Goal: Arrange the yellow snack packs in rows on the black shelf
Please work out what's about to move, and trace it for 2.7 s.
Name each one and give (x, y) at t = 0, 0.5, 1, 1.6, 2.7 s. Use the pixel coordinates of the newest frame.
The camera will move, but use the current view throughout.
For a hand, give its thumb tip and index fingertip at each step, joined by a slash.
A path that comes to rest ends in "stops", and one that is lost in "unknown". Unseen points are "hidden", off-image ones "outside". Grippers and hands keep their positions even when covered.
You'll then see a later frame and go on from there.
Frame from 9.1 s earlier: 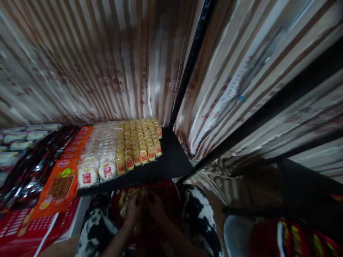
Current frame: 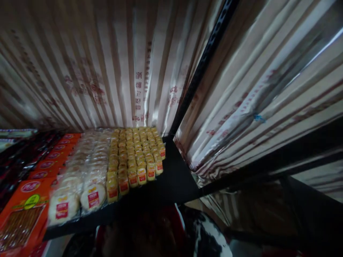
yellow snack pack with red label: hidden hidden (152, 228) (171, 190) (164, 155)

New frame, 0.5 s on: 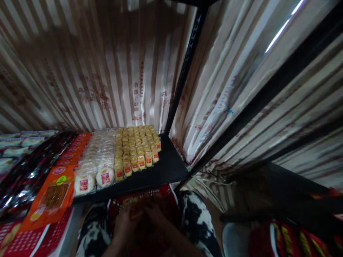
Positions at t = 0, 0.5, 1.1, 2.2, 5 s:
yellow snack pack with red label: hidden (148, 195) (163, 171) (160, 148) (159, 148)
left hand: (136, 216)/(136, 204) (141, 201)/(143, 183) (163, 170)/(161, 162) (166, 158)/(164, 154) unknown

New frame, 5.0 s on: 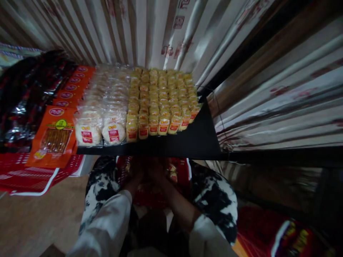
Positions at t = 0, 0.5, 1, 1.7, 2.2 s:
yellow snack pack with red label: hidden hidden (167, 172) (202, 131) (197, 119)

